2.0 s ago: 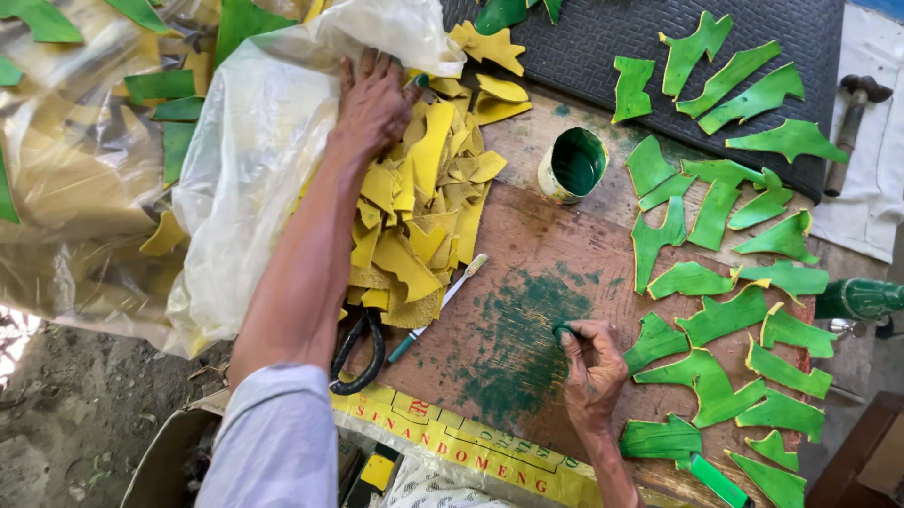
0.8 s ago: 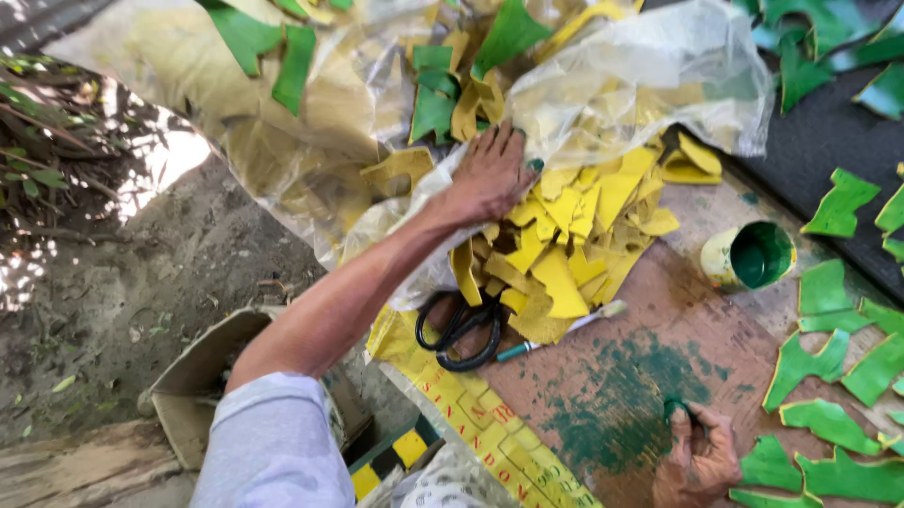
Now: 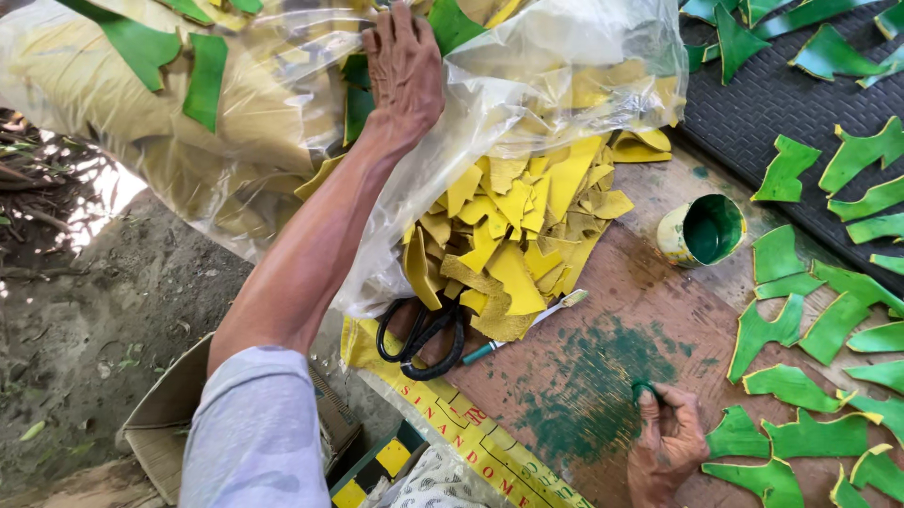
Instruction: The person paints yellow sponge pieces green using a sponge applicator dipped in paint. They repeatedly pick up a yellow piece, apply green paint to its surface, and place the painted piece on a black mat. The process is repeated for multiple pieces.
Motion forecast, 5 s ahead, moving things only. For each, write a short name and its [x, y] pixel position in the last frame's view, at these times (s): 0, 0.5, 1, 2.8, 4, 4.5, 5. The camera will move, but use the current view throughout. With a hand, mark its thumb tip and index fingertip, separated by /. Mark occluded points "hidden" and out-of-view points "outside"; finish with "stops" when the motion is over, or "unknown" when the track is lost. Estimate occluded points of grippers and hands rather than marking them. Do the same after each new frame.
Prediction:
paint-soaked sponge applicator: [643, 392] [642, 401] outside [901, 117] [874, 148] [872, 157] [869, 157]
small rectangular green piece: [362, 42] [794, 14] hidden hidden hidden hidden hidden
bunch of dark green pieces: [742, 21] [742, 21] [742, 21] hidden outside outside outside
left hand: [423, 71]/[416, 29] [750, 22]/[764, 3] outside unknown
right hand: [648, 392]/[656, 387] [647, 406]/[654, 399] outside [903, 117]/outside [875, 148]/[885, 140] [874, 155]/[884, 148] [872, 157]/[883, 149]

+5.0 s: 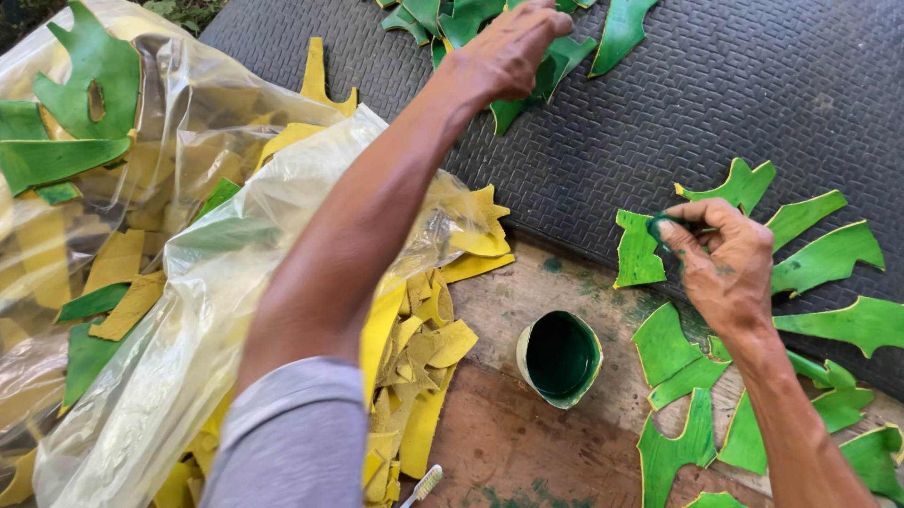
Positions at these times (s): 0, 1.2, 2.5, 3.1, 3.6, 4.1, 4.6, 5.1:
paint-soaked sponge applicator: [660, 227] [660, 229] [666, 236] [666, 234] [656, 233] [673, 249] [617, 352] [510, 439]
tapered curved green piece: [621, 31] [621, 31] [621, 31] [621, 31] [576, 26] hidden hidden hidden
bunch of dark green pieces: [487, 28] [452, 40] [476, 29] [401, 17] [391, 20] [374, 25] stops
left hand: [521, 62]/[565, 32] [452, 76]/[470, 63] [492, 48]/[488, 39] [464, 12]/[464, 17] [551, 52]/[545, 30] [552, 51]/[552, 34] [395, 359]/[403, 335] [143, 313]/[156, 314]
right hand: [662, 227]/[670, 216] [665, 229]/[671, 219] [669, 235]/[676, 224] [670, 236]/[678, 221] [658, 236]/[666, 222] [678, 249]/[686, 240] [617, 355]/[623, 344] [516, 441]/[520, 426]

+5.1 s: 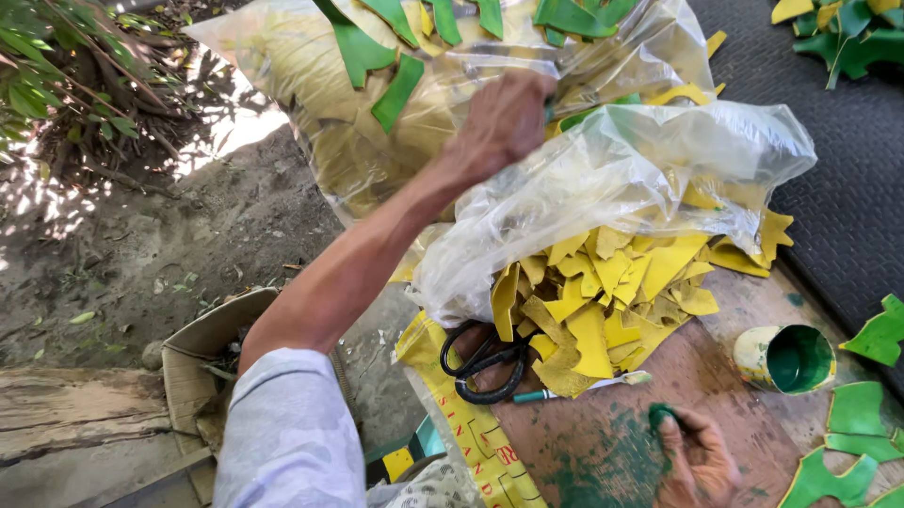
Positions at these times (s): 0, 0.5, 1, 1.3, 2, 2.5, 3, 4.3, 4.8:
paint-soaked sponge applicator: [660, 416] [671, 429] [682, 444] [684, 449] [694, 456] [690, 463] [689, 490] [684, 459] [689, 470]
translucent white plastic bag: [607, 183] [634, 197] [631, 294] stops
left hand: [540, 111]/[539, 119] [558, 241]/[562, 241] [547, 150]/[548, 135] [550, 155]/[552, 134] [570, 112]/[571, 109] [613, 135]/[597, 116] [620, 101]/[597, 91] [611, 469]/[629, 450] [581, 482]/[590, 471]
right hand: [667, 421]/[676, 415] [675, 431]/[685, 423] [685, 447]/[694, 437] [688, 453]/[697, 442] [699, 461]/[709, 456] [692, 470]/[706, 461] [693, 495]/[707, 484] [694, 463]/[697, 457] [694, 473]/[697, 465]

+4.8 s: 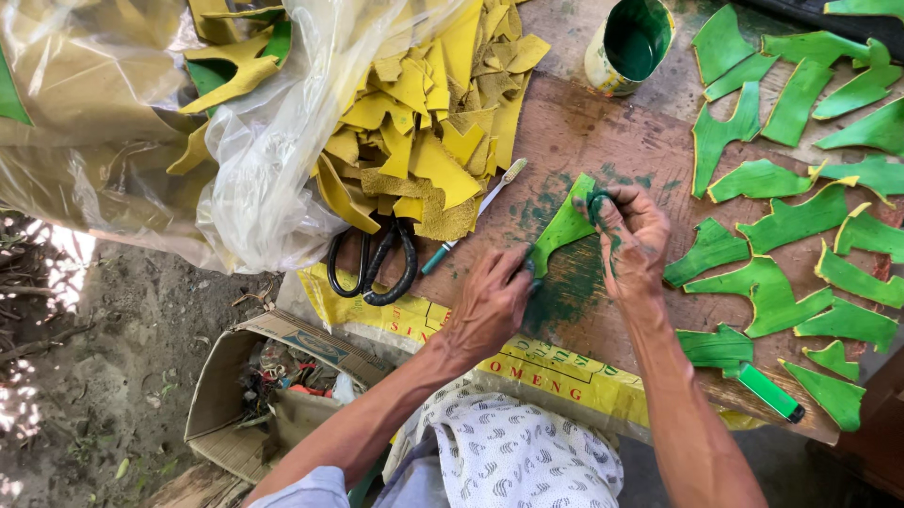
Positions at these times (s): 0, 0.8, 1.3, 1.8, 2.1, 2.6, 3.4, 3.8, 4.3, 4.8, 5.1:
paint-soaked sponge applicator: [597, 205] [592, 209] [595, 212] [598, 211] [606, 214] [628, 206] [639, 48] [619, 58] [626, 51] [645, 115] [597, 244]
flared triangular green piece: [565, 223] [567, 222] [561, 231] [560, 229] [570, 236] [578, 218] [579, 218] [577, 215] [569, 193] [575, 237] [568, 246]
left hand: [524, 287]/[526, 274] [529, 296]/[545, 265] [523, 299]/[522, 285] [521, 289]/[522, 250] [532, 271]/[562, 233] [555, 259]/[584, 232] [541, 257]/[567, 231] [537, 254]/[567, 230] [536, 258]/[557, 213] [527, 281]/[538, 257] [515, 288]/[524, 277]
right hand: [601, 204]/[602, 195] [598, 210]/[600, 202] [602, 209]/[603, 202] [608, 210]/[609, 201] [617, 212]/[617, 204] [647, 203]/[647, 193] [646, 52]/[652, 40] [633, 67]/[625, 46] [631, 59]/[632, 45] [649, 125]/[654, 117] [599, 249]/[600, 238]

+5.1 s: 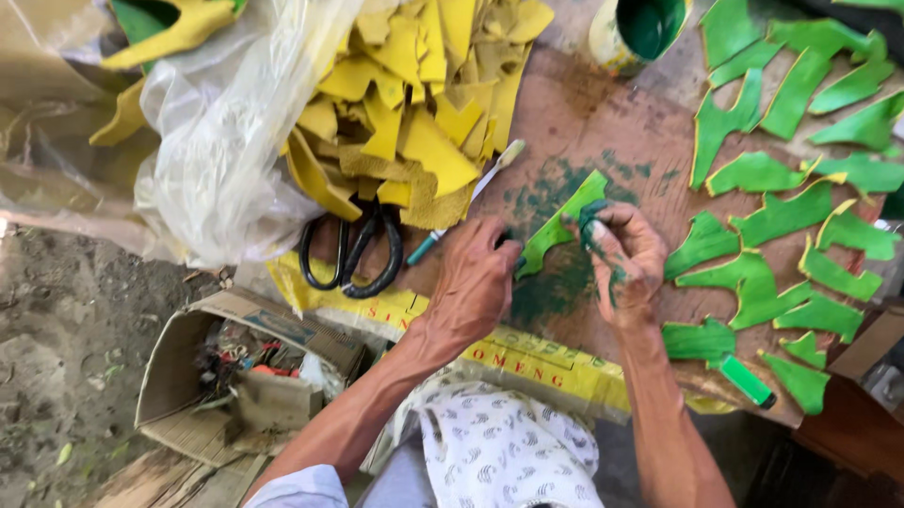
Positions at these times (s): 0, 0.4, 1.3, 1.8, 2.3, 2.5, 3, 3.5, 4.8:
paint-soaked sponge applicator: [593, 222] [532, 262] [512, 260] [528, 243] [532, 228] [535, 231] [544, 228] [571, 217] [576, 214]
flared triangular green piece: [562, 223] [561, 214] [560, 211] [553, 209] [553, 203] [558, 202] [558, 209] [560, 213] [557, 220]
left hand: [504, 268]/[514, 256] [488, 266]/[505, 251] [470, 261]/[489, 219] [492, 282]/[489, 223] [520, 280]/[510, 223] [518, 277]/[517, 232] [519, 277]/[514, 229] [523, 275]/[511, 234] [517, 279]/[508, 246]
right hand: [596, 227]/[597, 216] [535, 264]/[542, 251] [517, 264]/[522, 249] [523, 253]/[533, 242] [535, 233]/[545, 223] [536, 238]/[545, 227] [553, 225]/[566, 219] [563, 225]/[579, 225] [575, 212]/[589, 214]

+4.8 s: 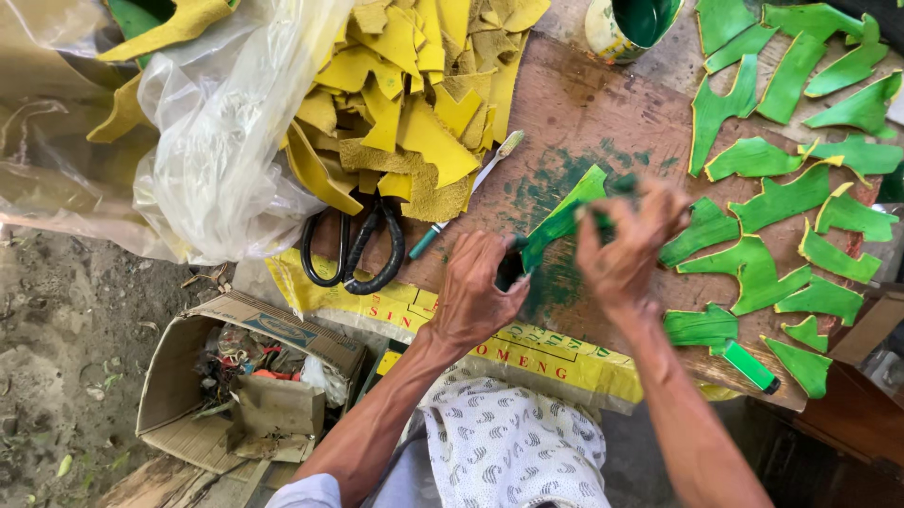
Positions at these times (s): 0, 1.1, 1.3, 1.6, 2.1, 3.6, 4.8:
paint-soaked sponge applicator: [583, 209] [600, 192] [593, 211] [642, 150] [554, 245] [527, 261] [538, 258]
flared triangular green piece: [565, 214] [567, 221] [569, 223] [583, 220] [564, 217] [587, 210] [562, 219]
left hand: [526, 275]/[516, 242] [527, 279]/[514, 257] [528, 279]/[516, 256] [529, 279]/[515, 259] [516, 279]/[521, 250] [509, 285]/[511, 225] [513, 286]/[509, 219]
right hand: [582, 206]/[596, 208] [584, 194]/[601, 194] [581, 217]/[596, 217] [634, 163]/[652, 160] [557, 248]/[568, 238] [534, 269]/[536, 253] [546, 258]/[552, 246]

